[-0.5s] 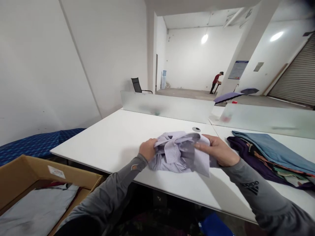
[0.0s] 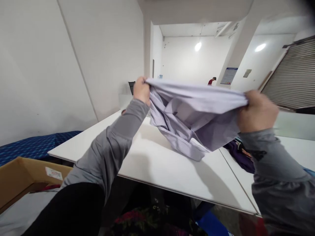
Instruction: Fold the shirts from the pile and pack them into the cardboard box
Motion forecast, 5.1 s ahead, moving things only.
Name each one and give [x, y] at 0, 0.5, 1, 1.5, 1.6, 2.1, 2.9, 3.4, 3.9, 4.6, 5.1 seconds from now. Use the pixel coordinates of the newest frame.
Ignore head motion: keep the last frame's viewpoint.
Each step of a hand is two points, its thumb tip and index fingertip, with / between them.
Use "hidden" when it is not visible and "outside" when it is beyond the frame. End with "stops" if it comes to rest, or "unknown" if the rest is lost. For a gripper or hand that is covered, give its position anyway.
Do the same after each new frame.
lavender striped button-up shirt: [193, 115] [196, 107] [171, 141] [170, 138] [170, 138] [169, 139] [171, 159] [169, 156] [170, 146] [164, 151] [163, 148]
right hand: [244, 101]/[242, 97] [286, 71]/[275, 62] [187, 113]/[190, 108] [188, 149]/[188, 145] [195, 139]/[193, 137] [203, 160]/[202, 159] [206, 176]/[208, 181] [182, 138]/[182, 134] [186, 123]/[188, 118] [181, 139]/[181, 135] [182, 135]/[182, 134]

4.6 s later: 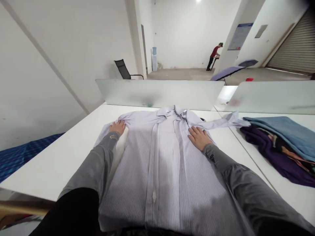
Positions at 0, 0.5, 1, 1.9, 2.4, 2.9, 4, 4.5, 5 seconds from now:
lavender striped button-up shirt: [167, 154] [166, 153] [168, 163] [168, 164] [170, 168] [166, 165] [166, 145] [169, 149] [174, 152]
left hand: [125, 124]/[125, 122] [148, 139]/[145, 141] [152, 205]/[154, 202] [159, 204]/[156, 186] outside/[187, 233] outside [174, 152]/[176, 152] [179, 158]/[180, 151] [183, 166]/[180, 160]
right hand: [190, 136]/[189, 129] [192, 131]/[191, 129] [179, 207]/[185, 209] outside outside [171, 161]/[170, 162] [174, 109]/[173, 110] [184, 122]/[183, 120] [193, 124]/[192, 122]

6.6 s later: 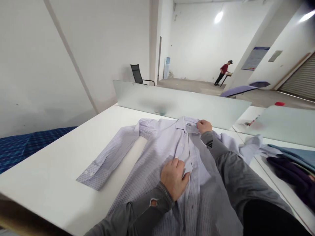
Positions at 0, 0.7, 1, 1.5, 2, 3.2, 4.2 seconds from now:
lavender striped button-up shirt: [182, 164] [181, 169] [182, 170] [184, 168] [184, 176] [185, 178] [182, 175]
left hand: [187, 172]/[183, 171] [172, 166]/[175, 162] [181, 170]/[186, 166] [186, 181]/[191, 176] [186, 175]/[185, 170] [184, 169]/[185, 173] [199, 200]/[198, 181]
right hand: [197, 123]/[195, 124] [185, 134]/[188, 136] [188, 128]/[186, 129] [194, 128]/[192, 128] [190, 164]/[194, 167] [192, 163]/[190, 165] [190, 133]/[189, 130]

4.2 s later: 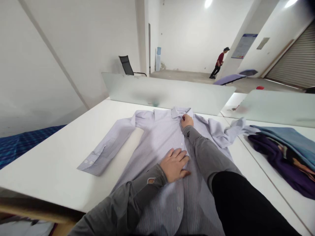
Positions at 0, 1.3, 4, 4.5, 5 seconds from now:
lavender striped button-up shirt: [177, 156] [185, 174] hidden [191, 156] [183, 157]
left hand: [191, 173]/[190, 158] [167, 212]/[165, 188] [188, 132]/[187, 126] [175, 124]/[175, 120] [170, 134]/[169, 130]
right hand: [183, 120]/[182, 117] [209, 204]/[201, 186] unknown

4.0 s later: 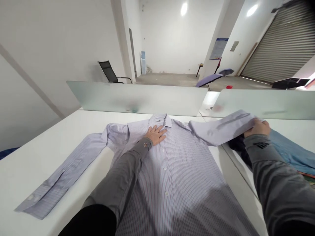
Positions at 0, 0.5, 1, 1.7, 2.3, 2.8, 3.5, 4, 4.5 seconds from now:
lavender striped button-up shirt: hidden [163, 165] [165, 162] [166, 161] [164, 166] [162, 176] [166, 163] [163, 164] [163, 167]
left hand: [166, 136]/[166, 130] [151, 130]/[152, 125] [145, 141]/[145, 137] [141, 164]/[141, 151] [49, 164]/[54, 161] [78, 128]/[83, 130] [128, 148]/[127, 138] [113, 148]/[113, 144] [114, 146]/[118, 144]

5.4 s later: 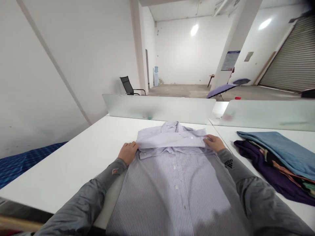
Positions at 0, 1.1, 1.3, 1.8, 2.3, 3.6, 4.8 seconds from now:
lavender striped button-up shirt: [174, 165] [174, 165] [174, 165] [173, 165] [175, 167] [176, 192] [178, 188]
left hand: [135, 149]/[138, 148] [145, 134]/[144, 131] [154, 144]/[152, 137] [155, 141]/[154, 136] [156, 165]/[154, 151] outside outside
right hand: [205, 141]/[203, 140] [192, 141]/[191, 138] [189, 139]/[190, 135] [192, 139]/[195, 134] [191, 158]/[192, 149] outside outside

